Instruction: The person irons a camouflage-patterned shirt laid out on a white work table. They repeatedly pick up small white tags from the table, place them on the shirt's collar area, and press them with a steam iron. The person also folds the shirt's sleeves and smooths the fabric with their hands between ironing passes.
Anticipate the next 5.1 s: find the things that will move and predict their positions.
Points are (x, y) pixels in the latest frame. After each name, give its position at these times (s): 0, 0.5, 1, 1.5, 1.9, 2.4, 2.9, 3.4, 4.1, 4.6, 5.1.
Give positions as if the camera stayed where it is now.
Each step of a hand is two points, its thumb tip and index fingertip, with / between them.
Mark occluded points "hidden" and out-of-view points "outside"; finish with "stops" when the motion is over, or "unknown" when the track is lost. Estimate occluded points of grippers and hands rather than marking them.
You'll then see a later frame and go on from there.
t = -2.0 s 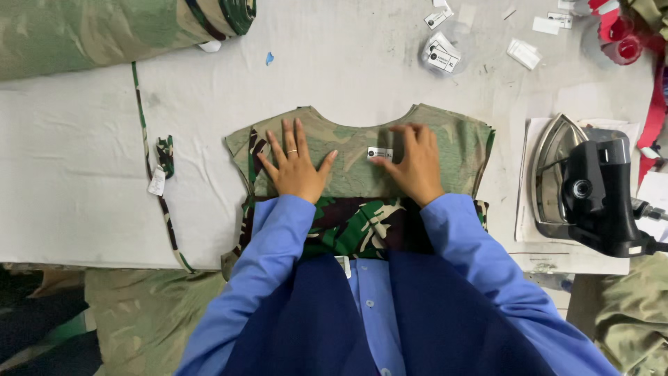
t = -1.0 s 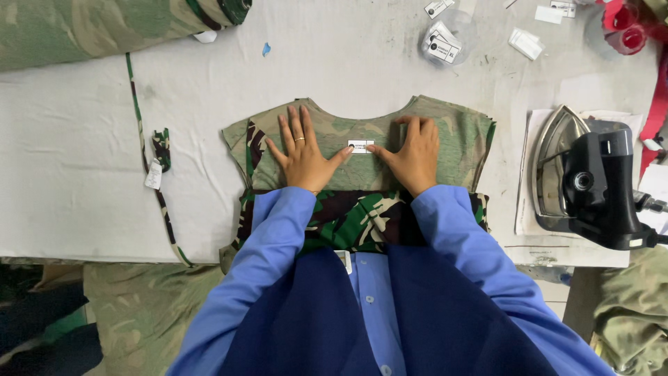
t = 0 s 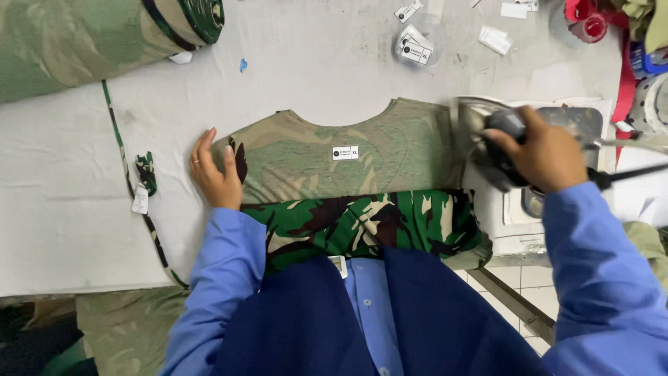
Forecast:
black steam iron: (506, 146) (388, 149) (562, 166) stops
camouflage shirt panel: hidden hidden hidden (362, 230) (356, 220) (352, 237) (362, 227) (337, 219) (348, 158) (344, 156) (339, 158)
left hand: (226, 148)/(214, 133) (187, 161)/(184, 143) (240, 165)/(253, 157) (358, 214)/(356, 209) (344, 219)/(344, 204) (315, 238)/(307, 237) (342, 224)/(349, 218) (313, 214)/(320, 203) (262, 137)/(253, 131) (264, 130)/(252, 126) (302, 158)/(302, 147)
right hand: (488, 134)/(510, 122) (353, 159)/(365, 131) (539, 139)/(610, 108) (370, 244)/(374, 216) (366, 206)/(370, 206) (395, 220)/(390, 216) (388, 221)/(389, 218) (339, 240)/(346, 203) (436, 126)/(440, 118) (416, 110)/(424, 106) (307, 235)/(310, 231)

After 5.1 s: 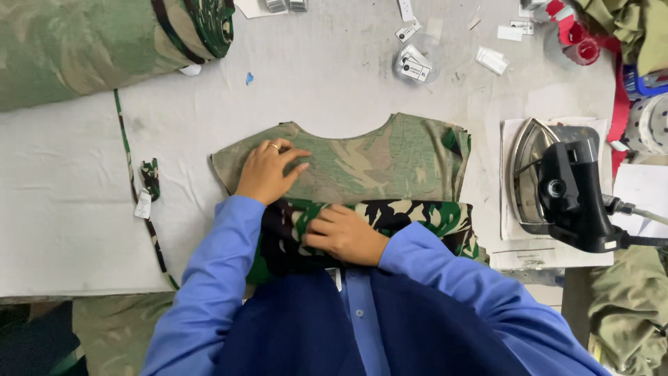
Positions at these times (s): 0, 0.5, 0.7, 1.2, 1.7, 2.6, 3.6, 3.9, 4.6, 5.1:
black steam iron: (566, 188) (566, 188) (566, 188) (566, 188) (566, 188) (566, 188) (563, 179) (499, 156) (496, 157) (565, 185)
small white size tag: hidden hidden hidden (413, 63) (423, 56) (346, 163) stops
left hand: (304, 168)/(305, 157) (362, 245)/(378, 213) (358, 248)/(375, 216) (360, 244)/(377, 213) (361, 244)/(374, 211) (332, 169)/(291, 131) (258, 153)/(236, 136) (197, 168)/(186, 155) (342, 260)/(333, 253) (337, 224)/(329, 221)
right hand: (306, 243)/(309, 239) (425, 64)/(421, 58) (412, 72)/(415, 61) (413, 73)/(409, 58) (416, 69)/(422, 50) (355, 167)/(380, 154) (556, 150)/(587, 130) (481, 146)/(492, 122) (478, 136)/(491, 119) (365, 239)/(373, 206)

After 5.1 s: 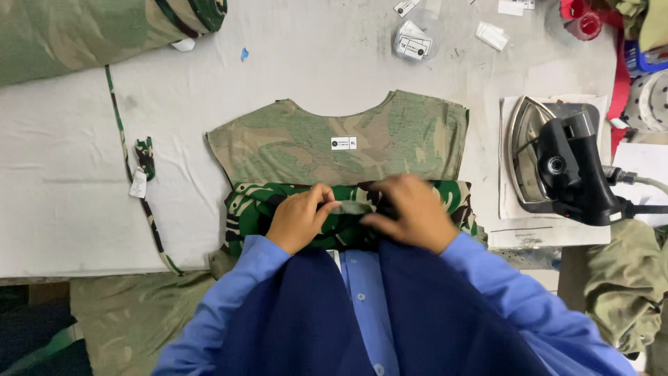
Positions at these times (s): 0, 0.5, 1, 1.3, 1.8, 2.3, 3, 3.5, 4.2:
small white size tag: hidden hidden hidden hidden hidden hidden (361, 181) (347, 141) (347, 144)
camouflage shirt panel: (352, 208) (347, 168) (346, 154) stops
left hand: (336, 204)/(328, 201) (278, 163)/(275, 153) (291, 132)/(264, 132) (271, 117)/(264, 114) (326, 172)/(316, 133) (289, 132)/(252, 104) (358, 183)/(350, 183) (329, 147)/(291, 115) (334, 151)/(285, 111)
right hand: (364, 218)/(372, 185) (422, 159)/(422, 141) (408, 118)/(426, 110) (436, 103)/(434, 100) (391, 149)/(394, 115) (414, 55)/(422, 47) (367, 174)/(365, 167) (358, 143)/(371, 130) (357, 147)/(381, 131)

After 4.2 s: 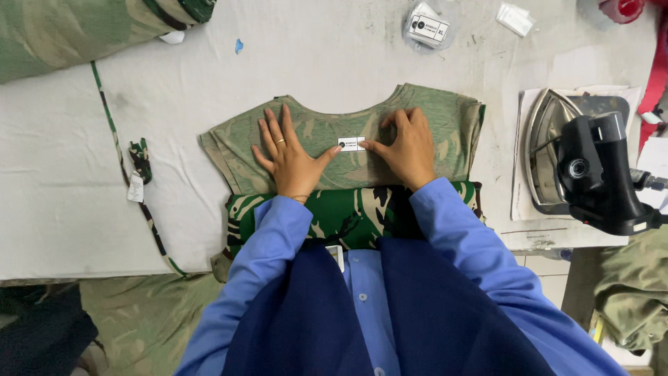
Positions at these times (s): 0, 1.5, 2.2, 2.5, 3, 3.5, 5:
black steam iron: (586, 165) (450, 136) (587, 162) stops
camouflage shirt panel: hidden hidden (362, 220) (361, 221) (352, 155) (352, 153) (346, 157)
left hand: (337, 151)/(285, 108) (165, 155)/(152, 145) (367, 227)/(363, 212) (352, 224)/(352, 215) (262, 125)/(261, 114) (272, 114)/(260, 115) (330, 150)/(278, 114)
right hand: (362, 147)/(389, 130) (418, 140)/(428, 110) (367, 236)/(374, 229) (363, 242)/(371, 221) (446, 120)/(445, 107) (438, 97)/(437, 98) (363, 148)/(384, 137)

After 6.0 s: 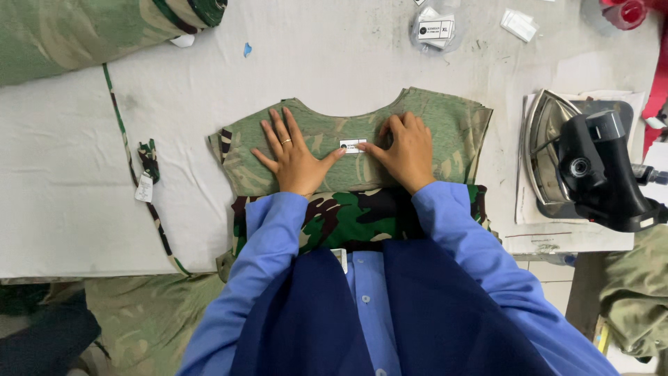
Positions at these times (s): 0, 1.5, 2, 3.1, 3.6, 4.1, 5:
small white size tag: hidden hidden hidden hidden hidden (440, 28) (351, 145)
camouflage shirt panel: hidden hidden (359, 225) (353, 158) (348, 164) stops
left hand: (341, 153)/(287, 111) (237, 127)/(238, 119) (364, 227)/(360, 214) (276, 115)/(258, 112) (286, 142)/(253, 113) (285, 141)/(252, 112) (339, 153)/(293, 108)
right hand: (362, 149)/(386, 137) (579, 113)/(607, 118) (368, 228)/(376, 227) (430, 98)/(442, 90) (456, 32)/(459, 32) (432, 40)/(441, 23) (363, 144)/(384, 134)

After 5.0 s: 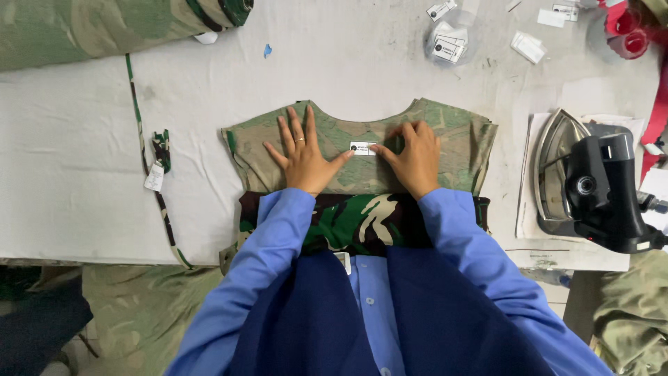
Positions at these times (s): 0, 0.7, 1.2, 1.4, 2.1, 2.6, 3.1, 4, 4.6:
black steam iron: (593, 184) (593, 184) (468, 144) (351, 150) (589, 183) (596, 191) stops
camouflage shirt panel: hidden hidden hidden hidden hidden (361, 228) (359, 237) (366, 235) (358, 162)
left hand: (350, 156)/(309, 110) (324, 138)/(280, 106) (242, 132)/(216, 115) (252, 118)/(230, 100) (222, 148)/(209, 136) (362, 229)/(360, 211) (346, 241)/(345, 231) (298, 237)/(301, 241) (287, 121)/(285, 124)
right hand: (373, 149)/(395, 140) (480, 128)/(506, 117) (436, 144)/(450, 116) (304, 179)/(298, 143) (586, 137)/(624, 136) (367, 233)/(371, 229) (376, 240)/(382, 239) (437, 231)/(433, 225) (439, 121)/(440, 120)

